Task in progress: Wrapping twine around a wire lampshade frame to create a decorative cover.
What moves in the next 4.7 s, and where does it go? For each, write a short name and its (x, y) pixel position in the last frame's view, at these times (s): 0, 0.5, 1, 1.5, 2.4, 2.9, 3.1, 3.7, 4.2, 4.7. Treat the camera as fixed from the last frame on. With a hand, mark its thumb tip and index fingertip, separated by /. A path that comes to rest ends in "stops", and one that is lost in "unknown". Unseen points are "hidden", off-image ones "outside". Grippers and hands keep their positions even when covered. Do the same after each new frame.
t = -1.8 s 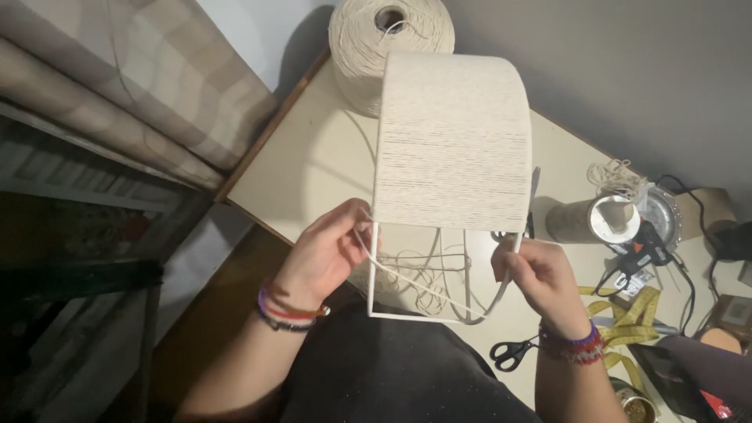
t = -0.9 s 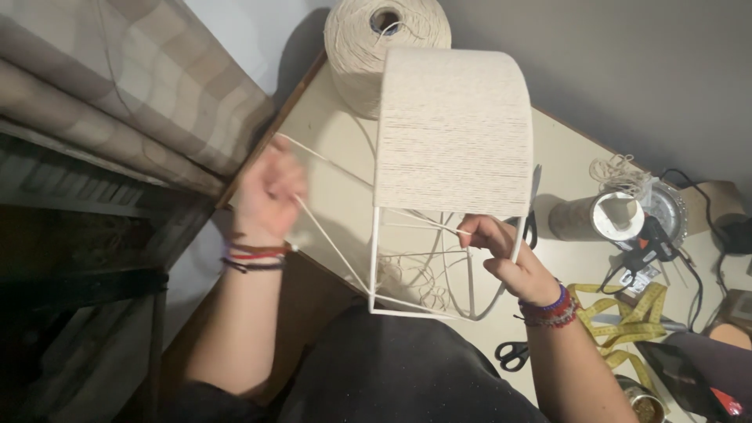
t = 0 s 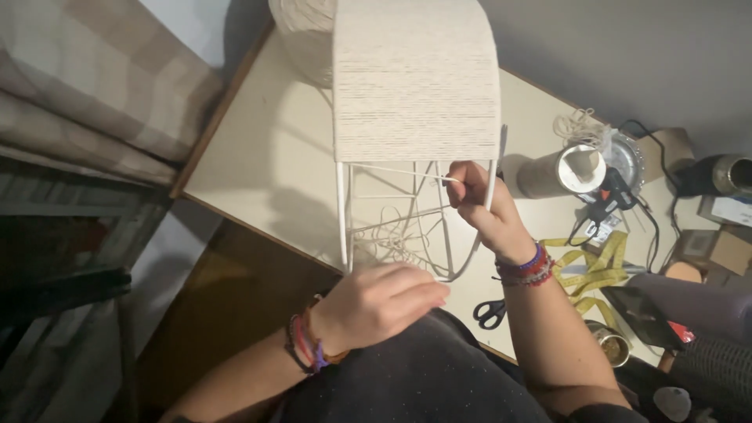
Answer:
white wire lampshade frame partly wrapped in twine: (416, 132) (416, 147) (417, 150) stops
loose strand of cream twine: (411, 174) (419, 198) (410, 220) (434, 247) (392, 240) (399, 241) (399, 232) (398, 239) stops
left hand: (442, 303)/(444, 293) (348, 203)/(324, 198) (361, 222)/(398, 219) (348, 226)/(358, 249) (334, 232)/(335, 249) (335, 230)/(341, 253) (335, 230)/(340, 249) (340, 231)/(343, 250) (342, 229)/(348, 250) (344, 232)/(349, 254)
right hand: (462, 208)/(466, 200) (504, 183)/(495, 189) (411, 237)/(411, 234) (571, 238)/(563, 264) (419, 266)/(421, 253) (534, 203)/(532, 210) (468, 237)/(467, 217) (520, 209)/(515, 209) (445, 222)/(446, 210) (490, 207)/(489, 195)

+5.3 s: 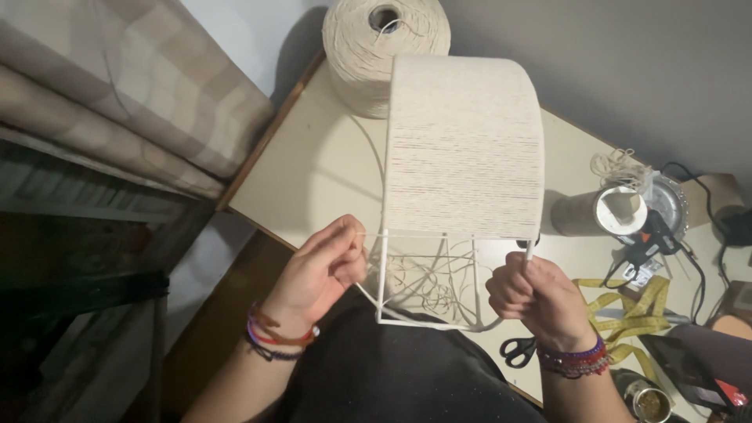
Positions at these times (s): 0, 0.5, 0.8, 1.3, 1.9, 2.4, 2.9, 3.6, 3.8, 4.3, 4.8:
white wire lampshade frame partly wrapped in twine: (462, 190) (463, 194) (460, 200) (458, 187) (460, 188) (460, 185) (459, 184) (461, 192) (462, 191) (463, 185) (483, 174)
loose strand of cream twine: (376, 276) (371, 276) (451, 260) (488, 228) (448, 250) (456, 269) (428, 277) (419, 244) (437, 242) (429, 227) (446, 206)
left hand: (349, 230)/(350, 248) (404, 218)/(404, 216) (436, 230)/(430, 210) (383, 236)/(398, 270) (406, 252)/(427, 263) (382, 247)/(383, 284) (369, 241)/(377, 267) (459, 240)/(476, 237) (409, 214)/(426, 220) (344, 254)/(351, 248) (414, 298)/(414, 304)
right hand: (527, 263)/(527, 293) (520, 267)/(509, 293) (501, 276)/(477, 235) (556, 228)/(549, 251) (429, 291)/(411, 264) (667, 262)/(664, 302) (512, 258)/(496, 262) (499, 275)/(461, 222) (496, 263)/(466, 232) (505, 256)/(483, 255) (513, 231)/(497, 249)

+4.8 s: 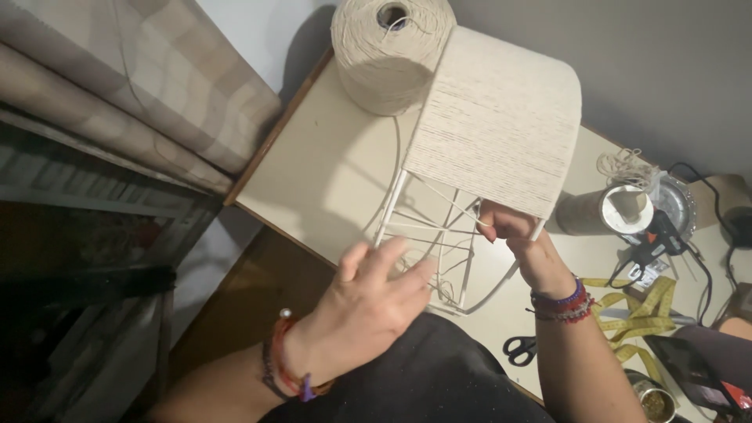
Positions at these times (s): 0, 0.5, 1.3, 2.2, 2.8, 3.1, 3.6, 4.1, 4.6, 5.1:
white wire lampshade frame partly wrapped in twine: (484, 168) (461, 179) (459, 182) (458, 181) (459, 184) (458, 182) (457, 183) (456, 186) (435, 183) (439, 181)
loose strand of cream twine: (447, 200) (466, 238) (492, 317) (501, 228) (437, 241) (423, 268) (437, 264) (433, 263) (424, 269) (424, 267)
left hand: (413, 289)/(414, 296) (464, 285)/(480, 283) (476, 370)/(480, 367) (396, 233)/(366, 242) (403, 244)/(410, 259) (362, 233)/(379, 252) (364, 230)/(375, 243) (359, 217)/(363, 219) (347, 221)/(358, 227) (349, 221)/(361, 221)
right hand: (513, 224)/(497, 243) (497, 254)/(494, 253) (494, 248)/(488, 260) (577, 227)/(559, 237) (407, 292)/(394, 258) (473, 313)/(469, 294) (508, 258)/(500, 279) (503, 262)/(499, 284) (501, 238)/(495, 243) (478, 213)/(484, 209)

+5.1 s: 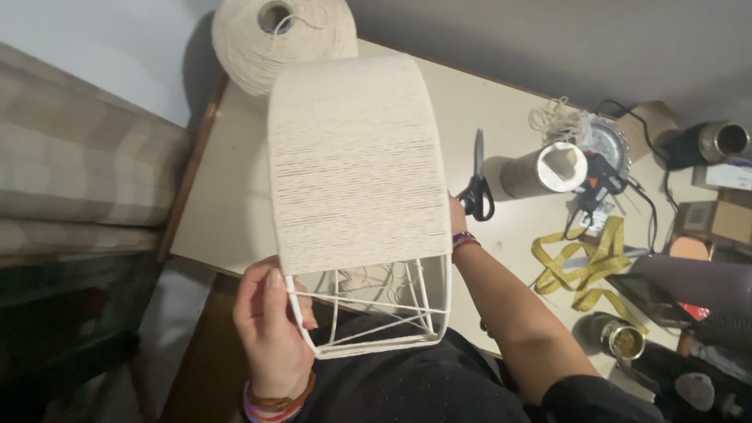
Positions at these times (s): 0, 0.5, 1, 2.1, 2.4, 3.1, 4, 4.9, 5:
white wire lampshade frame partly wrapped in twine: (361, 206) (368, 208) (371, 209) (373, 215) (370, 196) (364, 184) (375, 194) stops
black binder clip: hidden (466, 209) (476, 247) (460, 258) (449, 211) (441, 177) (433, 173) stops
small ball of cream twine: hidden hidden hidden hidden hidden hidden (347, 279) (276, 311) (278, 286)
loose strand of cream twine: (367, 302) (371, 302) (381, 302) (385, 315) (377, 273) (378, 252) (394, 308) stops
left hand: (272, 278)/(288, 272) (279, 276)/(296, 276) (286, 280)/(305, 278) (296, 301)/(317, 299) (293, 264)/(308, 264) (280, 244)/(299, 239) (359, 315)/(342, 273) (277, 330)/(282, 295) (281, 303)/(282, 277)
right hand: (429, 202)/(434, 195) (468, 203)/(478, 205) (493, 248)/(497, 238) (465, 272)/(449, 288) (456, 228)/(446, 236) (456, 229)/(446, 223) (404, 312)/(420, 292) (270, 364)/(274, 318) (279, 387)/(276, 330)

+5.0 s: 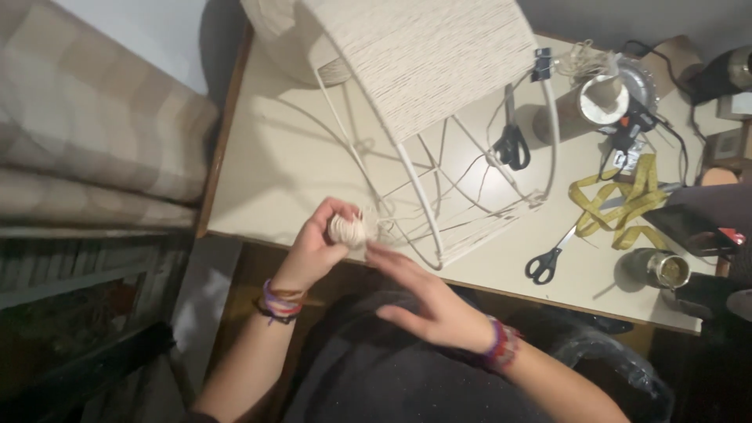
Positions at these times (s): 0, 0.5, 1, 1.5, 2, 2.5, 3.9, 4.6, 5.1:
white wire lampshade frame partly wrapped in twine: (452, 112) (419, 119) (429, 97) (453, 96) stops
small ball of cream twine: (348, 230) (476, 125) (555, 110) (551, 313) (634, 224) (425, 330) (621, 155) (655, 193) (435, 330)
loose strand of cream twine: (484, 229) (472, 234) (477, 228) (508, 223) (490, 291) (437, 276) (484, 221) (505, 269) (469, 271)
left hand: (351, 248)/(352, 220) (465, 132)/(462, 117) (512, 133)/(534, 122) (445, 263)/(468, 254) (417, 350)/(407, 347) (450, 336)/(406, 286) (419, 221)/(422, 212) (402, 334)/(407, 335) (455, 350)/(413, 275)
right hand: (381, 314)/(368, 261) (572, 142)/(556, 134) (557, 114)/(547, 90) (558, 345)/(506, 285) (630, 259)/(606, 206) (449, 352)/(440, 330) (623, 168)/(595, 160) (667, 211)/(640, 179) (448, 343)/(435, 322)

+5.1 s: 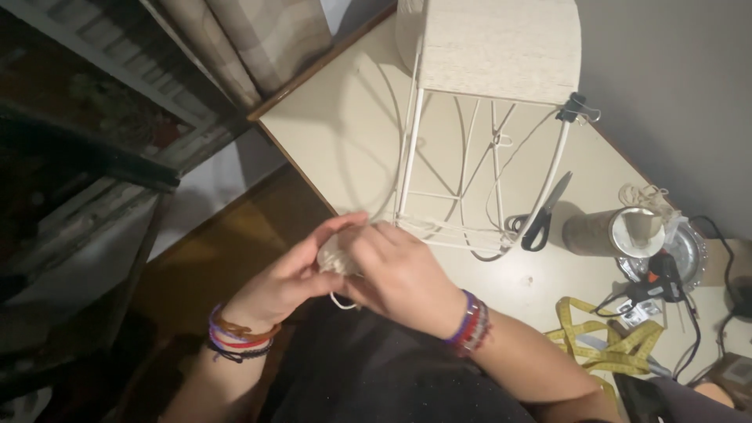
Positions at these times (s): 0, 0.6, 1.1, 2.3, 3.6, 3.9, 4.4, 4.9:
small ball of cream twine: (341, 256) (472, 140) (567, 158) (528, 277) (579, 183) (539, 286) (668, 281) (661, 316)
loose strand of cream twine: (394, 211) (444, 231) (444, 240) (373, 242) (441, 246) (449, 237) (567, 219) (525, 310)
left hand: (341, 270)/(360, 214) (470, 153)/(482, 131) (549, 168)/(546, 144) (297, 209)/(296, 206) (549, 168)/(574, 148) (384, 208)/(395, 206) (482, 300)/(504, 288) (488, 328)/(481, 327)
right hand: (344, 277)/(345, 248) (580, 164)/(580, 154) (552, 169)/(543, 158) (520, 294)/(508, 263) (558, 193)/(572, 161) (530, 304)/(528, 258) (646, 282)/(657, 278) (647, 333)/(651, 289)

